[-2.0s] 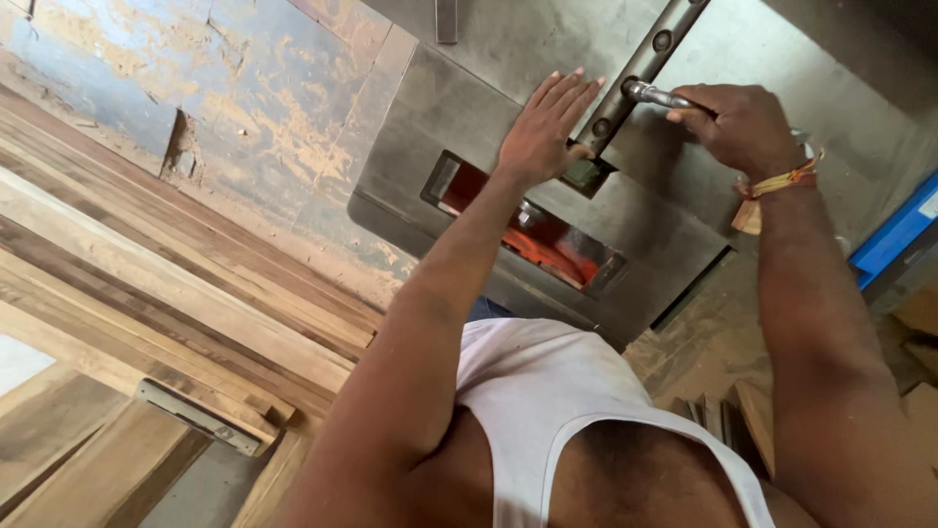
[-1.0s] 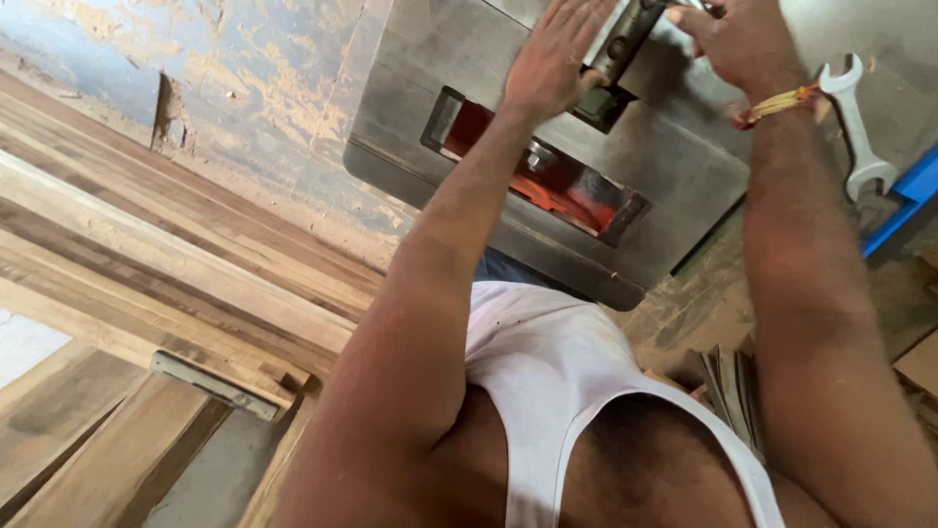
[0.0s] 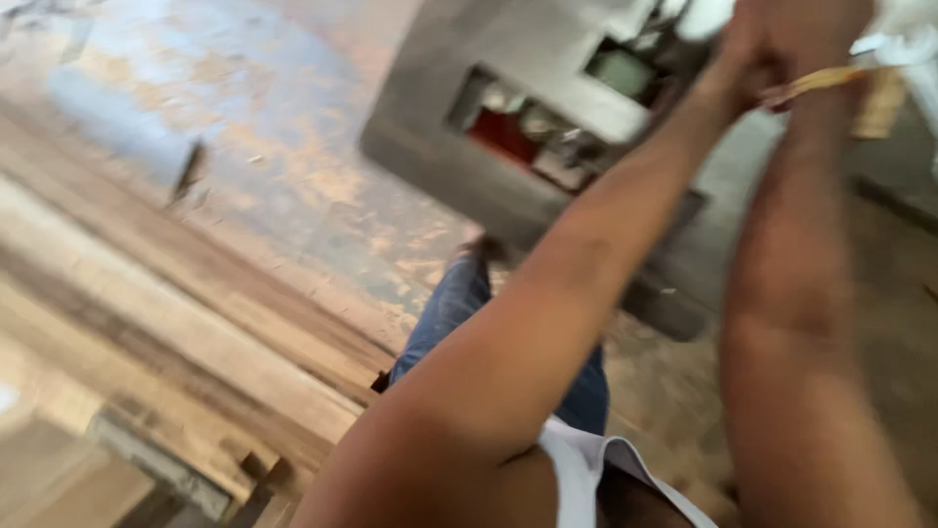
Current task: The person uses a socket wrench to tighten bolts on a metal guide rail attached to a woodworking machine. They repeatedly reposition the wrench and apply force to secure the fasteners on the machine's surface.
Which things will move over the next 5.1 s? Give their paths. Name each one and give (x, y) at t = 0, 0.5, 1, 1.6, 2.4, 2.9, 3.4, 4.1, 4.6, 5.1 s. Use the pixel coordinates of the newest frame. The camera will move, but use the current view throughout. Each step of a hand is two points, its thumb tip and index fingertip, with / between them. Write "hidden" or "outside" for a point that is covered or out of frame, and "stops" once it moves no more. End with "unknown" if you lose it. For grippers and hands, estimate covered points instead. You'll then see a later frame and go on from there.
L-shaped chrome socket wrench: (736, 113) (738, 101) (796, 53) (763, 72) (773, 43) (780, 24) outside (790, 4) hidden hidden
left hand: outside/(807, 6) (648, 147)/(653, 85) (651, 148)/(651, 91) (644, 153)/(645, 97) unknown
right hand: outside (711, 89)/(723, 85) (738, 57)/(753, 46) (732, 83)/(751, 89) unknown

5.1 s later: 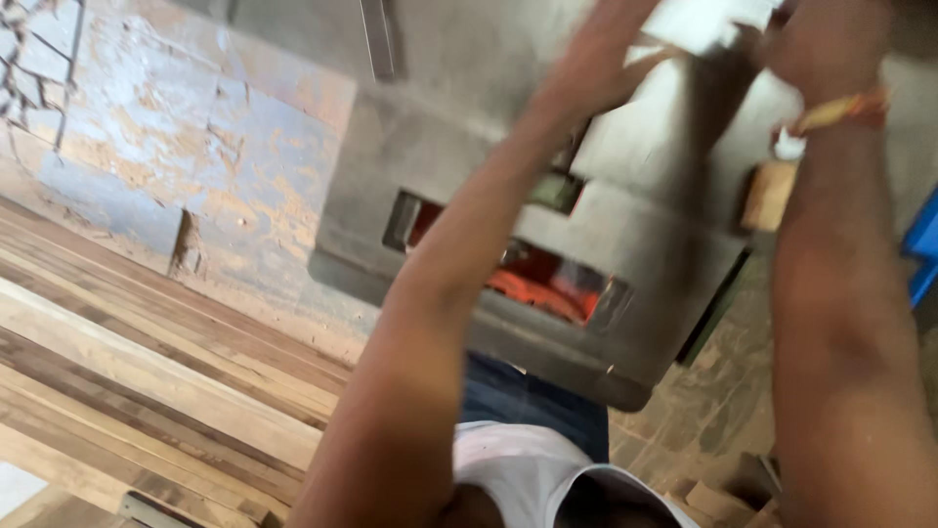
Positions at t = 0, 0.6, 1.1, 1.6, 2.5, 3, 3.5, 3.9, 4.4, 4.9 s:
L-shaped chrome socket wrench: hidden outside outside outside hidden hidden (730, 191) (695, 207) (684, 230) (684, 230)
steel cutter cylinder with a row of bolts: outside outside outside outside outside outside (643, 94) (596, 135) (589, 127) (575, 135)
left hand: (667, 63)/outside (619, 133)/outside (618, 137)/outside (631, 87)/outside outside (583, 186)/(579, 66) (582, 179)/(565, 62) (587, 186)/(557, 82) (581, 188)/(565, 87) (552, 177)/(551, 91)
right hand: (741, 51)/(792, 44) outside outside outside outside outside (698, 196)/(727, 171) (658, 190)/(698, 175) (601, 164)/(672, 106) (604, 172)/(666, 119)

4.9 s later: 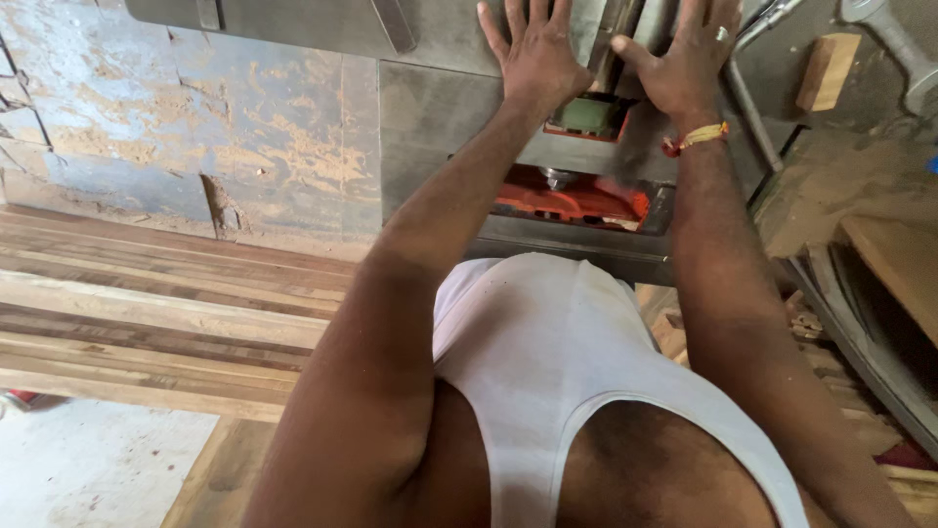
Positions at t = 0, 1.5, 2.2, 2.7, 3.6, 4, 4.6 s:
L-shaped chrome socket wrench: (743, 97) (743, 97) (652, 106) (657, 73) (646, 94) (649, 87) (706, 85)
steel cutter cylinder with a row of bolts: (616, 29) (599, 37) (599, 26) outside stops
left hand: (579, 81)/outside (587, 84)/(584, 4) (578, 79)/outside (574, 88)/outside (574, 88)/outside (581, 94)/outside (667, 100)/(684, 40)

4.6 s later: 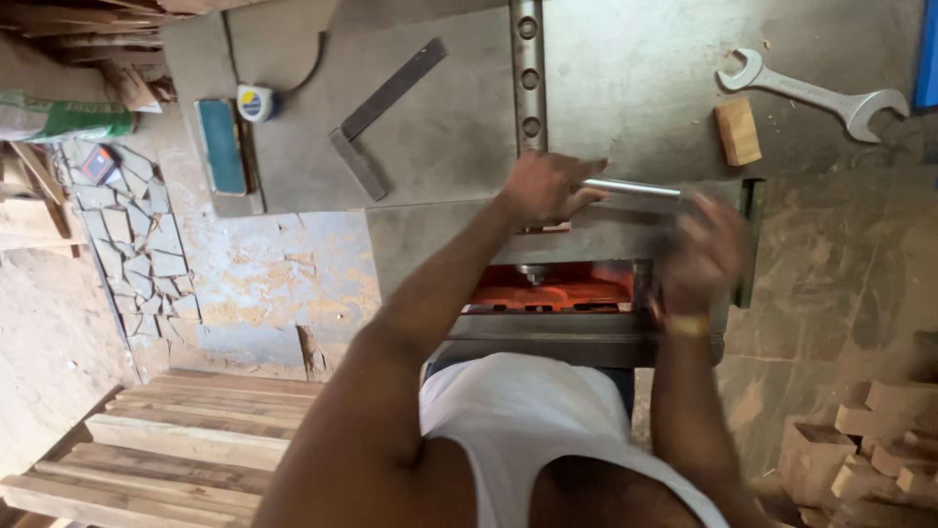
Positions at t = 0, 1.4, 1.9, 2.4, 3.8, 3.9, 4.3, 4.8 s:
L-shaped chrome socket wrench: (623, 186) (612, 151) (498, 153) (586, 221) (574, 143) (567, 156) (556, 157) (591, 160)
left hand: (608, 202)/(611, 157) (595, 164)/(581, 143) (529, 173)/(543, 153) (551, 195)/(563, 173) (537, 197)/(506, 125) (529, 201)/(501, 129) (529, 202)/(498, 130) (573, 193)/(632, 99)
right hand: (677, 208)/(683, 191) (614, 96)/(648, 52) (406, 123)/(415, 86) (557, 283)/(574, 267) (567, 155)/(562, 133) (561, 160)/(565, 142) (552, 163)/(558, 154) (570, 149)/(574, 144)

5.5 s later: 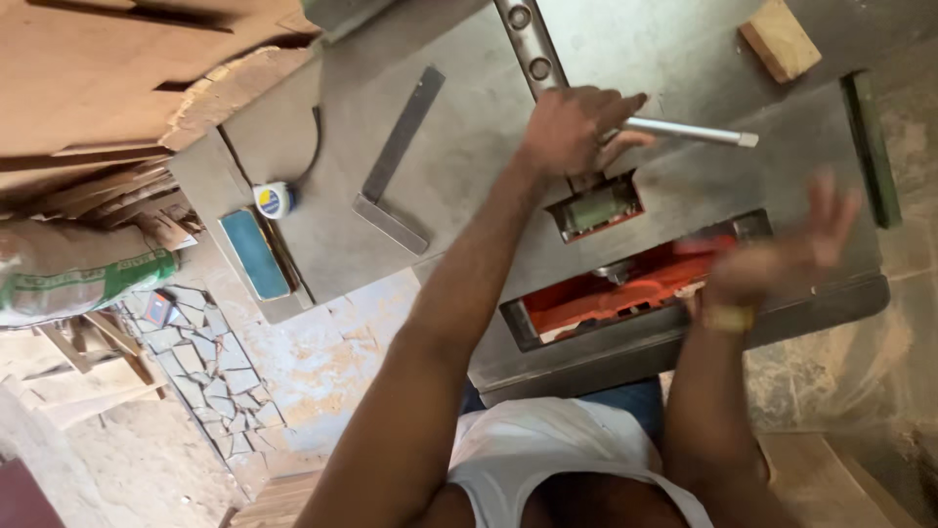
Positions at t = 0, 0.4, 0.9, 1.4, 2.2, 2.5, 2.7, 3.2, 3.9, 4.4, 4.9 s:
L-shaped chrome socket wrench: (679, 129) (669, 144) (688, 112) (492, 44) (573, 214) (609, 172) (618, 141) (597, 88) (578, 94) (562, 105) (574, 81)
small wooden block: (780, 41) (780, 41) (780, 41) (758, 34) hidden hidden hidden hidden hidden hidden hidden
left hand: (640, 139)/(637, 95) (631, 151)/(636, 99) (644, 121)/(633, 87) (522, 67)/(483, 57) (599, 182)/(574, 139) (574, 174)/(562, 115) (571, 168)/(508, 99) (575, 165)/(508, 92) (575, 161)/(509, 94) (511, 84)/(488, 25) (535, 117)/(552, 23)
right hand: (824, 184)/(843, 118) (826, 96)/(849, 39) (825, 44)/outside (751, 61)/(788, 19) (538, 249)/(544, 229) (598, 188)/(602, 152) (583, 155)/(573, 123) (571, 103)/(566, 77) (560, 96)/(552, 73) (516, 103)/(513, 90) (515, 78)/(529, 58)

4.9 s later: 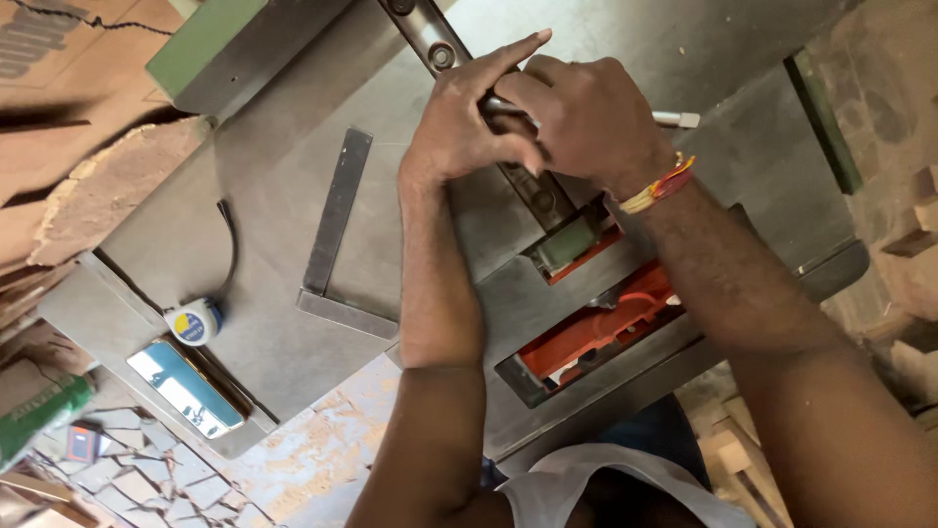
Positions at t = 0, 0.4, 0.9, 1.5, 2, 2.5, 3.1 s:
L-shaped chrome socket wrench: (586, 114) (583, 114) (598, 99) (600, 101) (604, 61) (562, 70) (541, 59)
left hand: (545, 172)/(541, 42) (555, 127)/(545, 91) (562, 113)/(553, 67) (562, 107)/(544, 66) (560, 100)/(537, 65) (558, 98)/(552, 89) (551, 114)/(517, 31)
right hand: (501, 122)/(514, 92) (715, 67)/(671, 60) (808, 223)/(796, 144) (740, 121)/(751, 77) (747, 85)/(755, 47) outside (529, 6)/(528, 18)

